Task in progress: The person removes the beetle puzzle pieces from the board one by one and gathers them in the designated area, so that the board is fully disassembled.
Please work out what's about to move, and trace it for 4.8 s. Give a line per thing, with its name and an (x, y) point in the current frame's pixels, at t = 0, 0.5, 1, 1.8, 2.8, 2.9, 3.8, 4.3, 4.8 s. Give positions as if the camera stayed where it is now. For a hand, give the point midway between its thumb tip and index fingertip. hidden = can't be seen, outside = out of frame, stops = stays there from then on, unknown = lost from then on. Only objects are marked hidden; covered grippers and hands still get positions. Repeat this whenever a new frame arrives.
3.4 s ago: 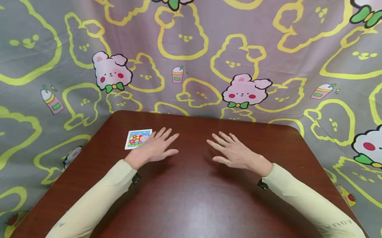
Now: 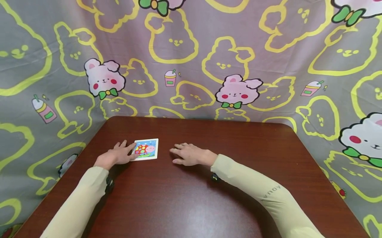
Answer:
white beetle puzzle board: (145, 149) (149, 152) (156, 155) (158, 156) (170, 153) (171, 153) (184, 150) (194, 149) (199, 149)
left hand: (134, 150) (138, 153) (146, 154) (151, 156) (162, 153) (163, 153) (177, 150) (187, 149) (192, 148)
right hand: (170, 156) (167, 154) (166, 157) (168, 157) (180, 156) (181, 156) (194, 154) (204, 153) (209, 153)

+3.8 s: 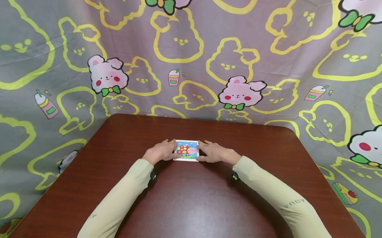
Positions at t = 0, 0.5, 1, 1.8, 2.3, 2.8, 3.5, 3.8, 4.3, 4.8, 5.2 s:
white beetle puzzle board: (186, 150) (197, 149) (201, 149) stops
left hand: (179, 150) (189, 148) (194, 148) stops
right hand: (196, 154) (206, 153) (211, 153) (205, 143) (198, 140) (196, 143) stops

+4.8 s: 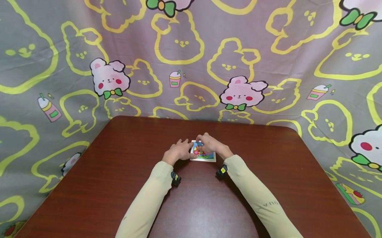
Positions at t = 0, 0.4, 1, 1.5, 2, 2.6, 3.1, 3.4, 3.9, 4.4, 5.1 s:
blue and red corner puzzle piece: (197, 145) (197, 145) (197, 145) (197, 145) (197, 143) (197, 144) (196, 144) (197, 144) (200, 142) (208, 140) (219, 142)
right hand: (196, 146) (196, 145) (197, 145) (197, 145) (196, 144) (196, 145) (197, 144) (198, 144) (202, 143) (208, 140) (218, 141)

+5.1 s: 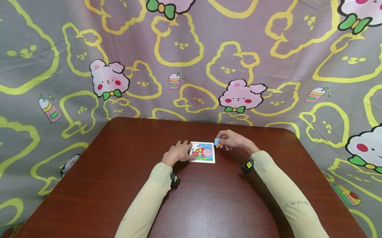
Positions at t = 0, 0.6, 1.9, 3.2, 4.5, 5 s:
blue and red corner puzzle piece: (218, 143) (225, 147) (228, 149) stops
right hand: (217, 142) (226, 146) (212, 142) (203, 148) (203, 146) (202, 144)

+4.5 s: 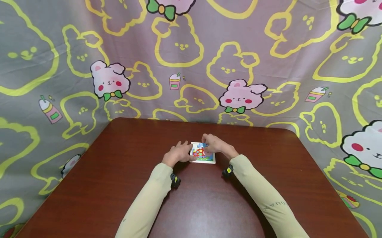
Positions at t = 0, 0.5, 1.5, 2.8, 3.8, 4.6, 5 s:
blue edge puzzle piece: (202, 145) (202, 145) (205, 141) (228, 145) (239, 148) stops
right hand: (203, 147) (202, 144) (204, 144) (228, 144) (240, 148) (234, 144) (225, 143)

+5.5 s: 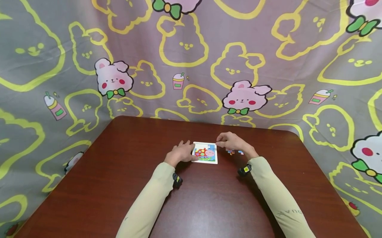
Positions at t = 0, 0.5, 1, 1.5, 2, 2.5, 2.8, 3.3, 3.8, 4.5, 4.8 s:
sky-blue corner puzzle piece: (211, 147) (211, 147) (211, 147) (211, 147) (211, 147) (211, 147) (215, 145) (224, 146) (233, 146) (246, 149) (251, 151)
right hand: (217, 144) (212, 148) (212, 149) (211, 150) (211, 148) (211, 145) (215, 144) (224, 145) (233, 144) (247, 147) (252, 149)

